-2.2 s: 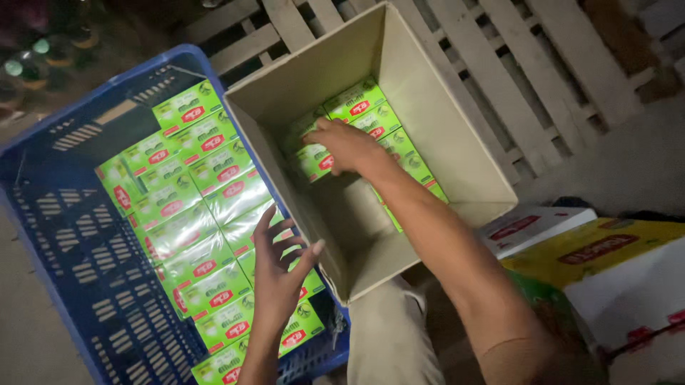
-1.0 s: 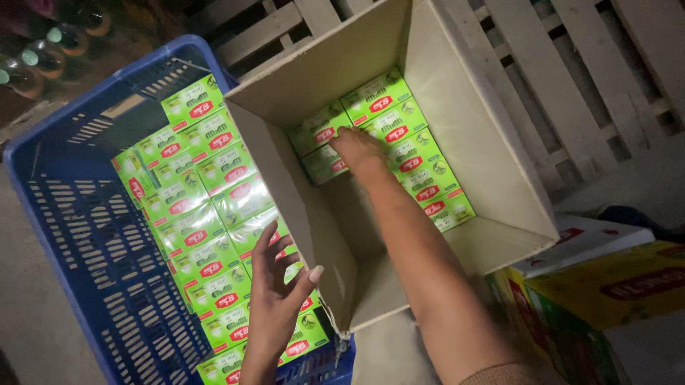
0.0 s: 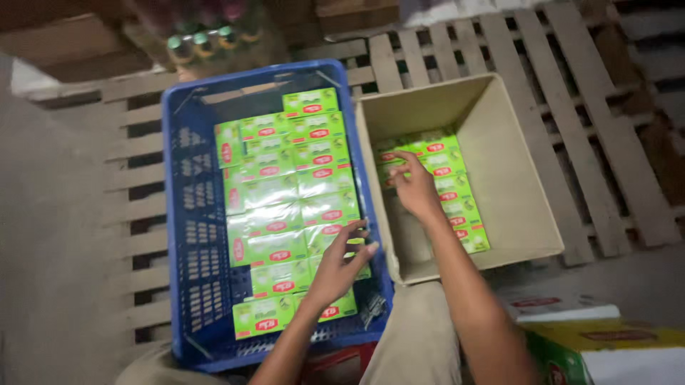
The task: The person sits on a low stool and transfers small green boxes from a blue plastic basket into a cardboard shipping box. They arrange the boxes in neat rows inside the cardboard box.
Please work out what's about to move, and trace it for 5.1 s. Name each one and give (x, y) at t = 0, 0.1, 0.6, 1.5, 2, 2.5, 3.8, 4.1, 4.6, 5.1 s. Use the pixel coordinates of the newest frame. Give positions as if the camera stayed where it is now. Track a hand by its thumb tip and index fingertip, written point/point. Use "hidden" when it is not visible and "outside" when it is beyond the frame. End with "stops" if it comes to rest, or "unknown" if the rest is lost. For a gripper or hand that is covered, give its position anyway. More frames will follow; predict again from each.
small green tea box: (268, 164) (268, 164) (268, 164) (264, 154) (242, 147) (341, 193) (399, 195) (393, 198) stops
left hand: (374, 246)/(362, 221) (353, 252)/(344, 229) (235, 187)/(224, 177) (242, 149)/(238, 140) (206, 145)/(203, 136) (304, 186)/(302, 171) (401, 241)/(378, 203) (399, 241)/(373, 202) (397, 240)/(375, 206) (395, 240)/(376, 211)
right hand: (395, 174)/(390, 153) (390, 177)/(387, 157) (368, 184)/(390, 158) (358, 185)/(378, 163) (361, 189)/(379, 163) (357, 234)/(358, 164) (407, 211)/(393, 176) (405, 211)/(391, 179) (407, 210)/(391, 174) (412, 204)/(400, 191)

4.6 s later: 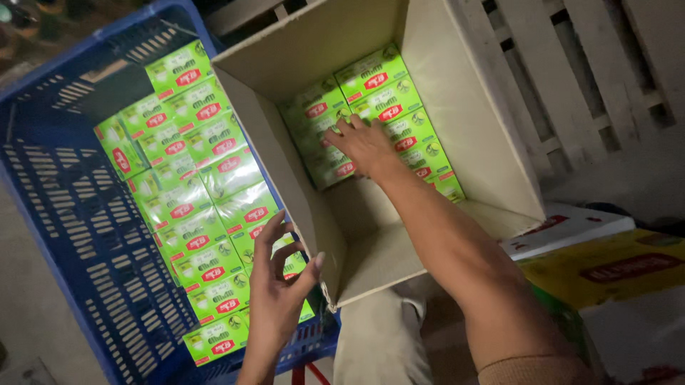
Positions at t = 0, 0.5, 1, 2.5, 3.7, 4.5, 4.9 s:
small green tea box: (177, 204) (177, 204) (177, 204) (158, 215) (118, 278) (301, 199) (375, 182)
left hand: (320, 261)/(285, 218) (318, 262)/(288, 224) (320, 263)/(291, 227) (149, 213)/(139, 199) (87, 264)/(101, 232) (257, 276)/(239, 237) (328, 266)/(286, 219)
right hand: (361, 174)/(330, 134) (368, 163)/(349, 150) (372, 153)/(355, 148) (264, 230)/(294, 205) (223, 268)/(224, 209) (354, 210)/(356, 130) (409, 191)/(385, 150)

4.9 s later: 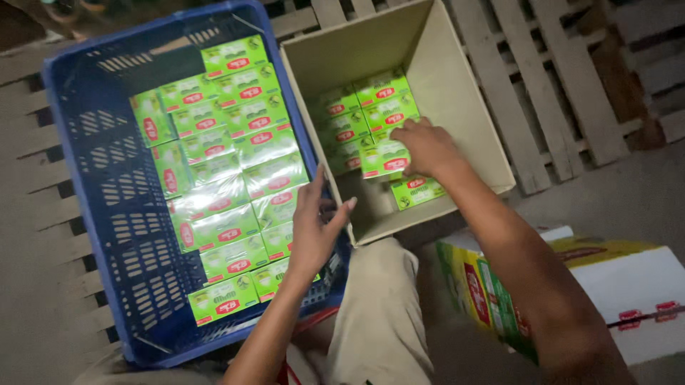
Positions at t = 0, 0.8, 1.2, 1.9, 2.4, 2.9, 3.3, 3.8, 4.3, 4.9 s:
small green tea box: (386, 155) (365, 169) (361, 174) (356, 177) stops
small green tea box: (215, 199) (215, 199) (215, 199) (215, 199) (215, 199) (215, 199) (215, 199) (206, 196) (169, 193) (277, 229)
left hand: (353, 203)/(319, 168) (341, 209)/(307, 175) (338, 209)/(312, 179) (339, 206)/(314, 177) (335, 214)/(306, 186) (204, 222)/(180, 208) (192, 193)/(183, 197) (179, 187)/(174, 179) (147, 204)/(143, 195) (250, 227)/(250, 199)
right hand: (407, 173)/(391, 139) (380, 193)/(350, 158) (374, 198)/(353, 166) (384, 191)/(358, 166) (376, 154)/(367, 150) (372, 177)/(374, 168) (372, 177)/(375, 171) (372, 176)/(373, 173) (366, 178)/(369, 175) (294, 257)/(282, 191)

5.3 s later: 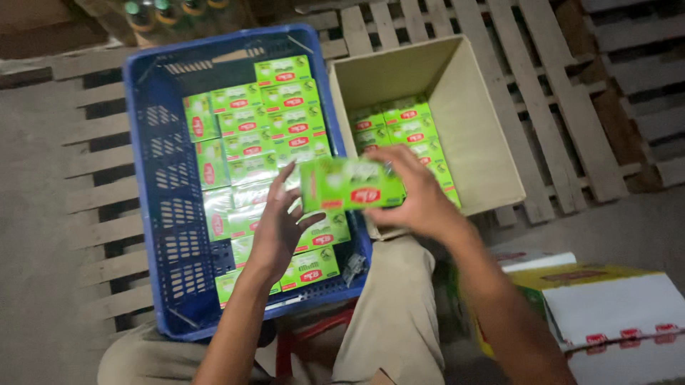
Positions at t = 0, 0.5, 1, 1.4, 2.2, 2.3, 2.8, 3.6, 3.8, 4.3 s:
small green tea box: (351, 184) (403, 183) (386, 207) (386, 211) (393, 210) stops
left hand: (292, 190)/(297, 166) (377, 205)/(345, 173) (376, 206)/(335, 163) (377, 202)/(345, 160) (380, 202)/(355, 162) (380, 200)/(356, 161) (373, 219)/(348, 179) (234, 227)/(219, 221) (235, 223)/(223, 225) (232, 218)/(229, 213)
right hand: (368, 214)/(367, 155) (417, 204)/(405, 165) (402, 230)/(373, 190) (402, 232)/(380, 199) (398, 216)/(393, 209) (400, 215)/(382, 209) (389, 162)/(382, 159) (378, 177)/(376, 177) stops

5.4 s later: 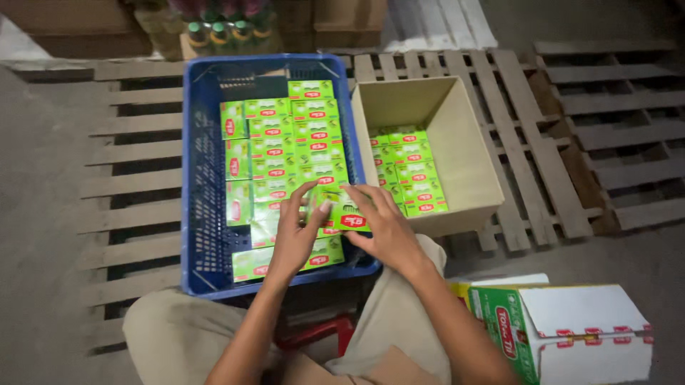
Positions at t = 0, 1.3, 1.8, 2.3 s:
small green tea box: (345, 209) (420, 120) (412, 131) (411, 129)
left hand: (326, 205)/(314, 182) (391, 220)/(395, 206) (388, 230)/(393, 217) (391, 220)/(394, 210)
right hand: (343, 237)/(345, 188) (436, 131)/(421, 107) (425, 140)/(412, 122) (429, 148)/(415, 123)

